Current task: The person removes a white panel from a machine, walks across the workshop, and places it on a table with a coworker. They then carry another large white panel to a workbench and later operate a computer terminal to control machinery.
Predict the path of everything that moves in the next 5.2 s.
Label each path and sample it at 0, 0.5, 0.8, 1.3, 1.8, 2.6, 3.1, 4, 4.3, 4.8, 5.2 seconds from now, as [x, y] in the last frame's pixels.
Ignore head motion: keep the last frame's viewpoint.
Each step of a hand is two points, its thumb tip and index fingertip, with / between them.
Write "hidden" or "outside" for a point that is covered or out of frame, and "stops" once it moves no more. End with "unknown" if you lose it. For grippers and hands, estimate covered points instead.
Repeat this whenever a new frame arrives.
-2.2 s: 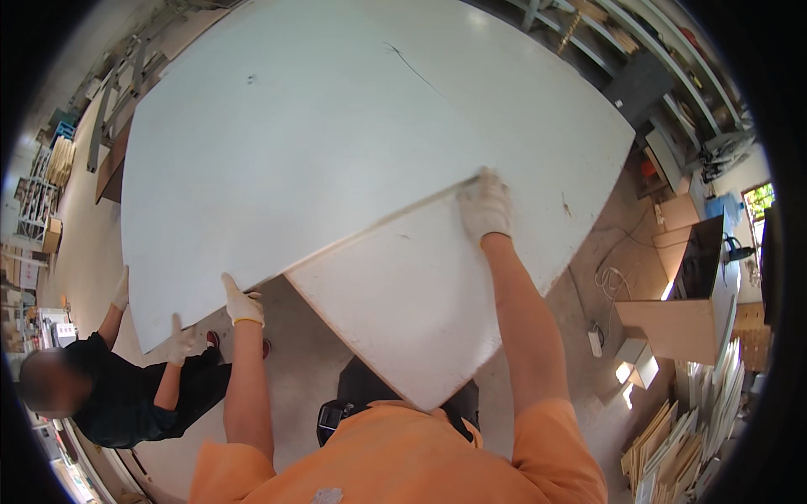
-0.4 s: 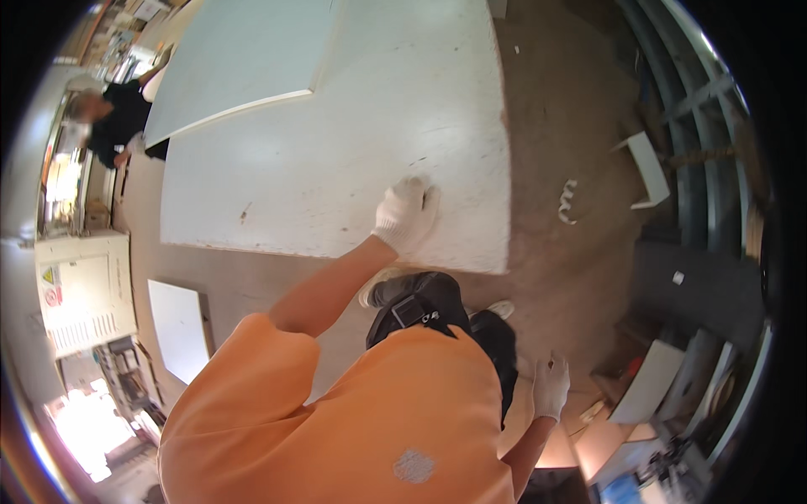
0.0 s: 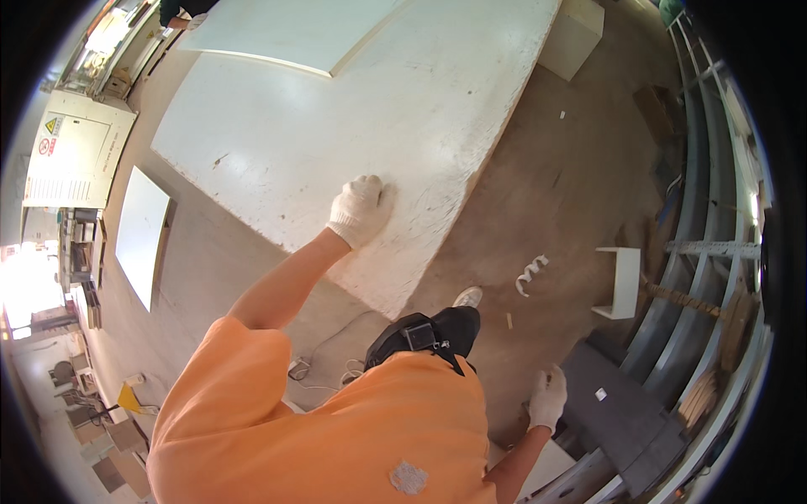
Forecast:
large white panel: [296, 25] [296, 25] [296, 25] [472, 8] outside outside outside [353, 25] stops
left hand: [392, 190]/[377, 198] [403, 156]/[388, 169] [406, 143]/[384, 166] [532, 141]/[499, 136] [531, 143]/[498, 145] [526, 143]/[503, 140] [539, 137]/[510, 139] [535, 58]/[525, 67] [575, 35]/[571, 42] [642, 38]/[635, 40] [617, 21]/[608, 23]
right hand: [543, 375]/[553, 367] [582, 311]/[585, 306] [610, 234]/[610, 229] [627, 175]/[624, 171] [613, 193]/[610, 193] [611, 200]/[608, 197] [612, 201]/[610, 198] [628, 205]/[626, 204] [645, 158]/[643, 161] [655, 175]/[653, 175] [674, 101]/[673, 104]

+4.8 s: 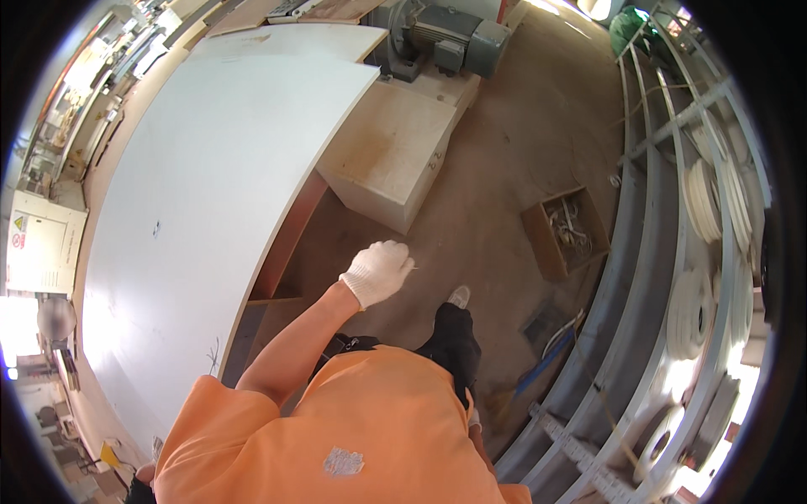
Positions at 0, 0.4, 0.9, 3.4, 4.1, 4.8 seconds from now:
left hand: [407, 263]/[392, 270] [408, 189]/[388, 202] [576, 52]/[563, 52] outside outside [612, 1]/[610, 2]
right hand: [456, 402]/[456, 399] [553, 264]/[552, 266] [587, 177]/[584, 182] [607, 29]/[607, 32] [621, 12]/[621, 14] [627, 14]/[627, 16]

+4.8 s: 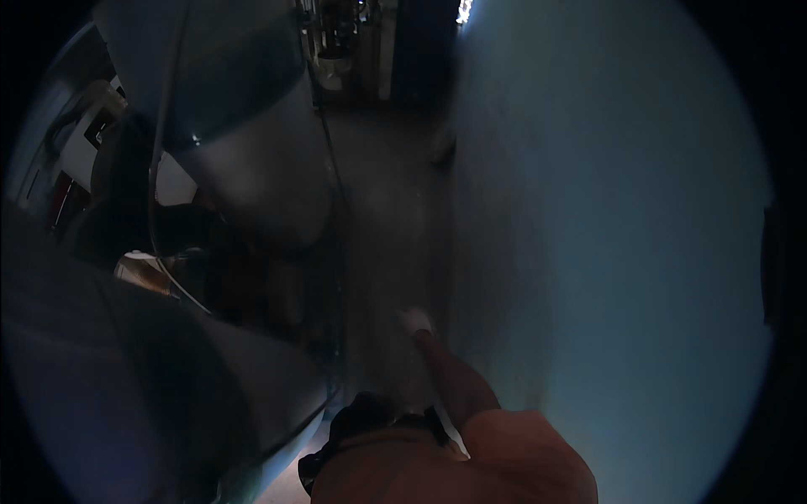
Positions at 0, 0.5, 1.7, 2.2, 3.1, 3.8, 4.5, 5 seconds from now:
left hand: [272, 417]/[272, 420] [306, 285]/[302, 291] [289, 50]/[287, 58] [255, 44]/[253, 50] [298, 4]/[295, 7] outside outside outside
right hand: [391, 315]/[398, 315] [438, 182]/[439, 188] [306, 51]/[306, 56] [266, 60]/[268, 63] [321, 9]/[321, 11] [371, 8]/[371, 8] outside outside

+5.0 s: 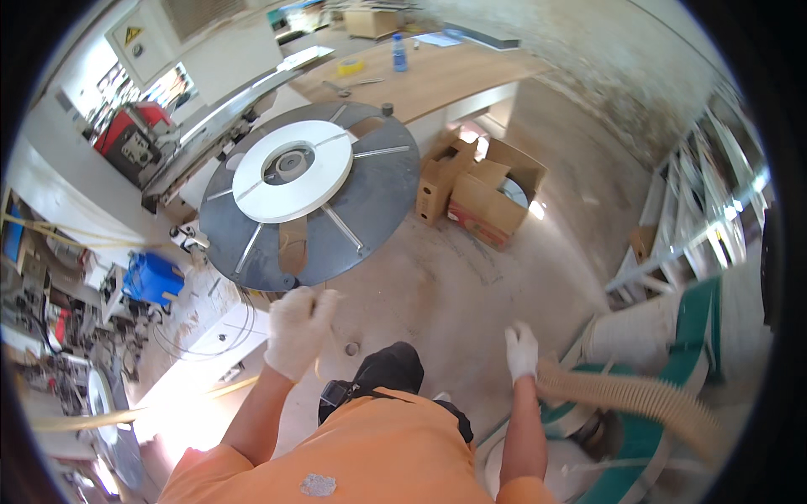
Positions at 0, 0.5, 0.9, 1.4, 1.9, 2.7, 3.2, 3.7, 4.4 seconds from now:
swivel control console with monitor and keyboard tray: [202, 38] [202, 38] [253, 16] [240, 39] [271, 34] [207, 106] [194, 125] [180, 135] [179, 140]
black computer mouse: hidden hidden hidden hidden hidden [285, 27] [269, 52] [265, 62] [265, 61]
left hand: [334, 295]/[317, 314] [336, 180]/[336, 192] [364, 131]/[367, 130] [375, 47]/[375, 45] [400, 56]/[395, 62] [383, 143]/[374, 148] [358, 160]/[364, 168] [352, 158]/[371, 165] [349, 164]/[357, 170]
right hand: [509, 332]/[516, 325] [376, 67]/[378, 66] [294, 40]/[292, 47] [318, 63]/[312, 71] [336, 50]/[327, 48] [390, 114]/[376, 117] [264, 64]/[251, 56] [262, 74]/[251, 73] [264, 73]/[253, 73]

